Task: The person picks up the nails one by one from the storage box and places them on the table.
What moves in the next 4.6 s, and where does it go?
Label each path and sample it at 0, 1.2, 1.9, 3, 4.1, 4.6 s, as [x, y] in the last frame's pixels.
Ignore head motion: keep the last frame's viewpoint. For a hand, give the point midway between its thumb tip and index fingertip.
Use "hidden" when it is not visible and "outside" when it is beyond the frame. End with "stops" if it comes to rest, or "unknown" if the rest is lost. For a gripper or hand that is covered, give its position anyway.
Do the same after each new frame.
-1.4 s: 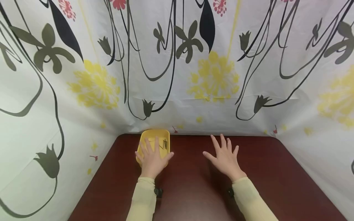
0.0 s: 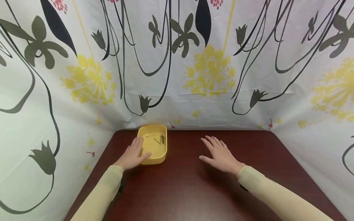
yellow plastic storage box: [152, 144] [152, 145] [160, 148] [176, 153] [180, 155] [180, 155]
left hand: [149, 145] [144, 149] [152, 151] [167, 157] [174, 157] [174, 157]
right hand: [204, 148] [194, 144] [193, 143] [190, 145] [187, 154] [188, 153]

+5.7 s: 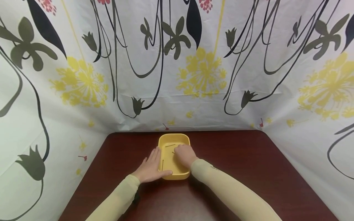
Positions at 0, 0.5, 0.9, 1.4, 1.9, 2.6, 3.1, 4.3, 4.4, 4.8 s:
thin metal nail: [174, 153] [174, 154] [174, 155] [172, 155] [179, 153] [188, 150] [194, 151] [214, 156] [215, 157] [217, 162]
right hand: [182, 154] [181, 154] [181, 155] [178, 155] [185, 154] [194, 153] [203, 155] [222, 160] [223, 161] [225, 165]

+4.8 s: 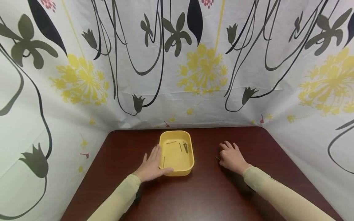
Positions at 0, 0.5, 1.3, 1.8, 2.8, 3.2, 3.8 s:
right hand: [226, 162] [226, 162] [223, 156] [212, 142] [184, 136] [182, 145] [183, 147]

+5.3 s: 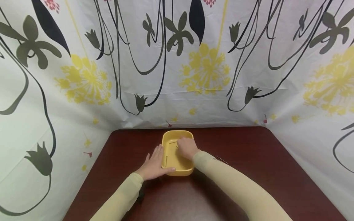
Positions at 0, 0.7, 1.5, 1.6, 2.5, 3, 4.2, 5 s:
thin metal nail: [178, 147] [181, 148] [192, 144] [197, 143] [221, 152] [229, 159] hidden hidden
right hand: [184, 149] [186, 149] [201, 147] [204, 148] [229, 156] [237, 163] [231, 153] [205, 137]

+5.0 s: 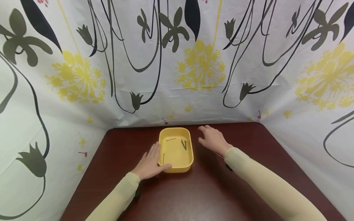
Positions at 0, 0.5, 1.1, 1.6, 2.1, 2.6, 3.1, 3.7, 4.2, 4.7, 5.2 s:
right hand: [202, 133] [188, 131] [184, 138] [182, 141] [182, 142] [182, 143] [179, 145] [178, 148] [183, 146] [187, 146] [193, 142]

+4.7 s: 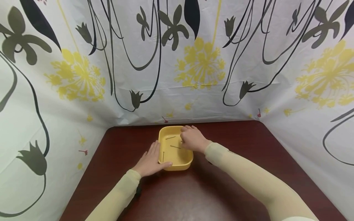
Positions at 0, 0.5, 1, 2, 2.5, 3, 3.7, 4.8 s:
thin metal nail: [181, 141] hidden hidden hidden hidden hidden [217, 156] [221, 159]
right hand: [187, 145] [193, 141] [203, 141] [224, 155] [226, 159] [226, 159] [223, 156] [199, 136]

